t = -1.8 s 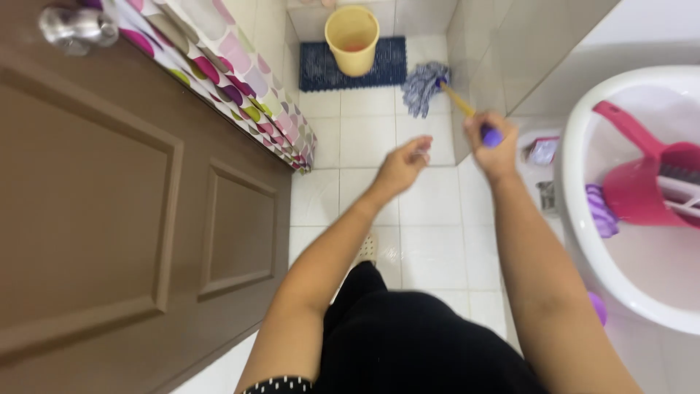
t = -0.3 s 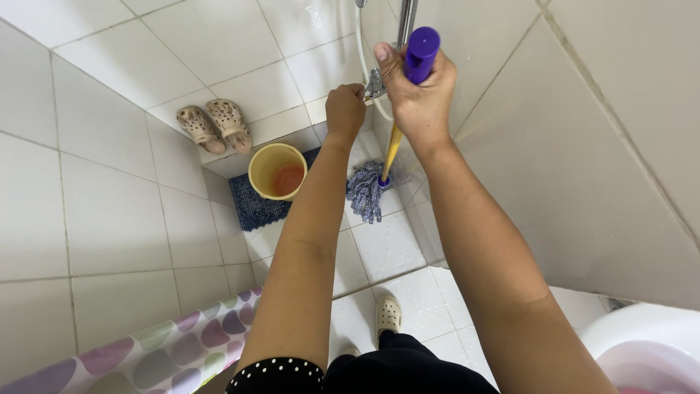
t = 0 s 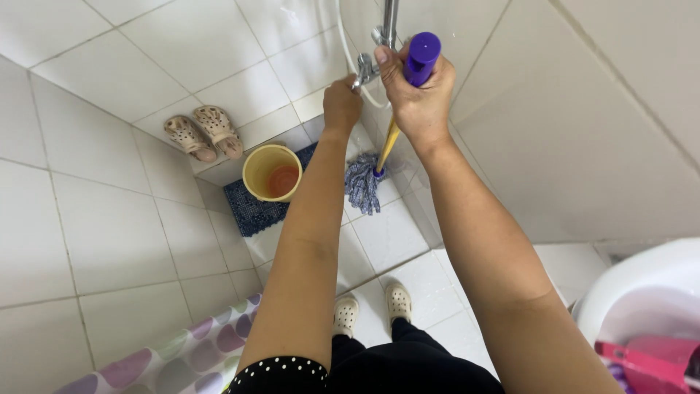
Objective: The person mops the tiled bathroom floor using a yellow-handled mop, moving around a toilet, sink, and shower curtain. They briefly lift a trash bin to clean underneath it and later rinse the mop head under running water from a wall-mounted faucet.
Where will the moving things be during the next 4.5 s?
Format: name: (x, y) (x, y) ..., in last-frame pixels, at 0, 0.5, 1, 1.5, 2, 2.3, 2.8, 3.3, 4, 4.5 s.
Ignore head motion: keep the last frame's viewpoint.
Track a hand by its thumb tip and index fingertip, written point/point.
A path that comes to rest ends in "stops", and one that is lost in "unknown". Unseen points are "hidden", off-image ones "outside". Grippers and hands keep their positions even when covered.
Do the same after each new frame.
yellow-handled mop with blue-white head: (392, 138) (356, 206) (329, 331) outside outside outside outside (371, 363) outside (392, 383)
left hand: (356, 87)/(359, 78) (390, 194)/(391, 168) (364, 289)/(357, 283) outside outside/(331, 393) outside outside (418, 360)/(406, 368) outside (444, 356)/(426, 364)
right hand: (380, 51)/(399, 74) (338, 197)/(359, 211) outside outside outside outside outside outside outside outside

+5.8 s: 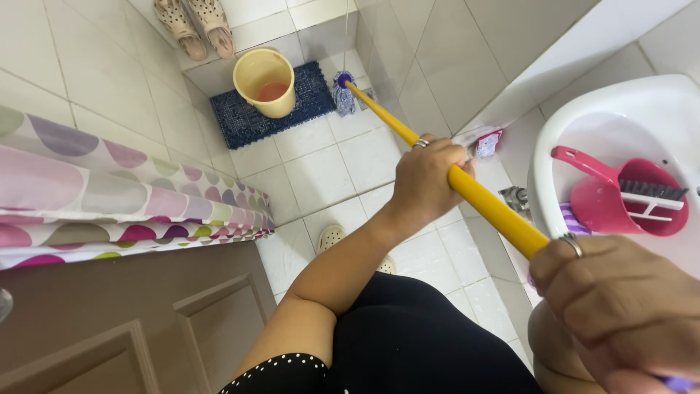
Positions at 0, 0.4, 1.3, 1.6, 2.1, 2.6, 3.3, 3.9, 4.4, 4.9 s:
yellow-handled mop with blue-white head: (407, 135) (362, 117) (370, 141) (376, 161) (375, 163) (403, 104) (377, 113) (371, 154) (387, 99) (354, 101)
left hand: (471, 164)/(453, 173) (402, 129)/(390, 141) (413, 163)/(393, 171) (418, 185)/(399, 192) (408, 186)/(392, 193) (453, 116)/(428, 131) (389, 155)/(376, 118) (414, 190)/(400, 194) (439, 138)/(426, 149) (394, 128)/(383, 133)
right hand: (594, 363)/(608, 339) (401, 169)/(413, 178) (405, 226)/(429, 234) (418, 274)/(448, 271) (401, 267)/(429, 266) (576, 186)/(600, 187) (391, 131)/(404, 143) (403, 244)/(422, 250) (487, 233)/(491, 233) (381, 123)/(394, 132)

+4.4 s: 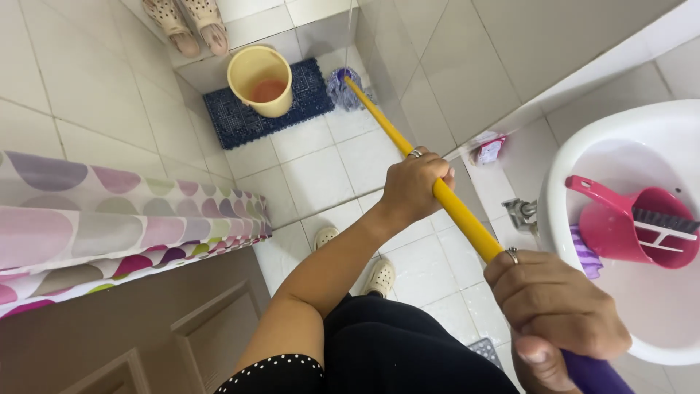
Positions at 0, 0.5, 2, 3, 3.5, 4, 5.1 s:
yellow-handled mop with blue-white head: (402, 143) (361, 125) outside outside (369, 26) (382, 82) (403, 152)
left hand: (451, 171)/(437, 181) (400, 148)/(389, 152) outside outside (388, 40)/(380, 15) (416, 94)/(399, 108) (430, 175)/(410, 176)
right hand: (532, 353)/(529, 335) (393, 161)/(407, 170) outside outside outside (479, 89)/(483, 102) (457, 279)/(472, 283)

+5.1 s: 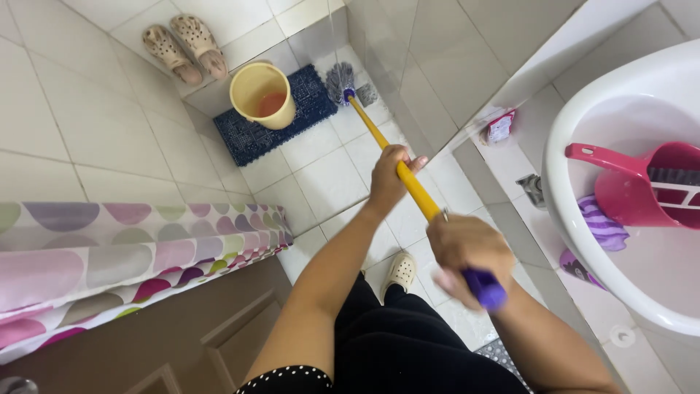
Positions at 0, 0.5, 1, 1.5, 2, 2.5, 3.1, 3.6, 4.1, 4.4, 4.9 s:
yellow-handled mop with blue-white head: (385, 146) (395, 164) (382, 146) (377, 157) (383, 156) (414, 179) (439, 176) (422, 189) (406, 165) (400, 156) (376, 112)
left hand: (426, 163)/(407, 166) (448, 194)/(422, 200) (418, 167)/(399, 171) (420, 178)/(401, 179) (390, 169)/(391, 154) (391, 156)/(394, 159) (402, 134)/(405, 148) (402, 148)/(403, 156) (373, 114)/(378, 121) (368, 105)/(375, 112) (360, 73)/(364, 75)
right hand: (433, 272)/(453, 274) outside/(515, 388) (406, 267)/(424, 272) (431, 331)/(470, 330) (415, 254)/(438, 263) (582, 384)/(585, 393) (575, 327)/(569, 295) (414, 176)/(418, 172) (432, 216)/(448, 210) (367, 125)/(376, 116) (374, 130)/(388, 127)

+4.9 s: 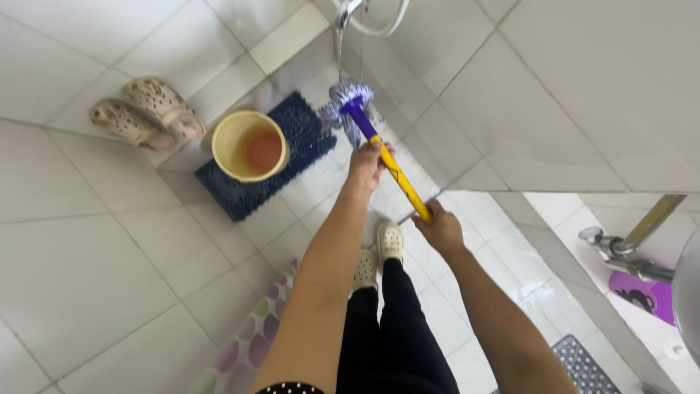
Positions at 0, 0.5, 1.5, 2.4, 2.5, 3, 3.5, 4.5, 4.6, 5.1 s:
yellow-handled mop with blue-white head: (409, 192) (401, 179) (386, 137) (379, 145) (379, 144) (371, 152) (358, 149) (369, 154) (370, 151) (365, 144)
left hand: (379, 143)/(383, 142) (385, 156)/(386, 151) (340, 77)/(348, 81) (340, 79)/(360, 73) (343, 86)/(361, 79) (343, 78)/(348, 88) (345, 79)/(344, 77) (333, 81)/(348, 76) (321, 72)/(343, 69) (332, 66)/(350, 78)
right hand: (414, 219)/(427, 210) (355, 107)/(374, 101) (319, 74)/(354, 74) (377, 56)/(347, 68) (372, 40)/(334, 58) (316, 72)/(328, 67) (314, 63)/(328, 52) (332, 49)/(339, 54) (328, 46)/(337, 53) (335, 41)/(332, 34)

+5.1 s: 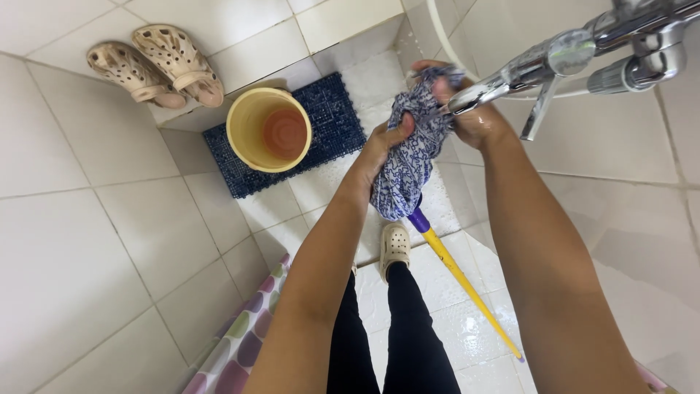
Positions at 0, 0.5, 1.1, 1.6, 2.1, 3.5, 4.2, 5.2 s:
yellow-handled mop with blue-white head: (420, 222) (423, 222) (427, 219) (428, 216) (421, 229) (427, 163) (432, 160) (426, 224)
left hand: (412, 119)/(424, 127) (408, 119)/(430, 130) (399, 116)/(413, 124) (377, 131)/(439, 132) (428, 175)/(435, 146) (436, 86)/(435, 90) (409, 88)/(390, 70) (404, 132)/(445, 154)
right hand: (428, 88)/(421, 65) (434, 112)/(412, 82) (401, 95)/(420, 97) (427, 88)/(431, 59) (393, 167)/(397, 132) (412, 177)/(438, 116) (404, 149)/(422, 86) (491, 80)/(418, 60)

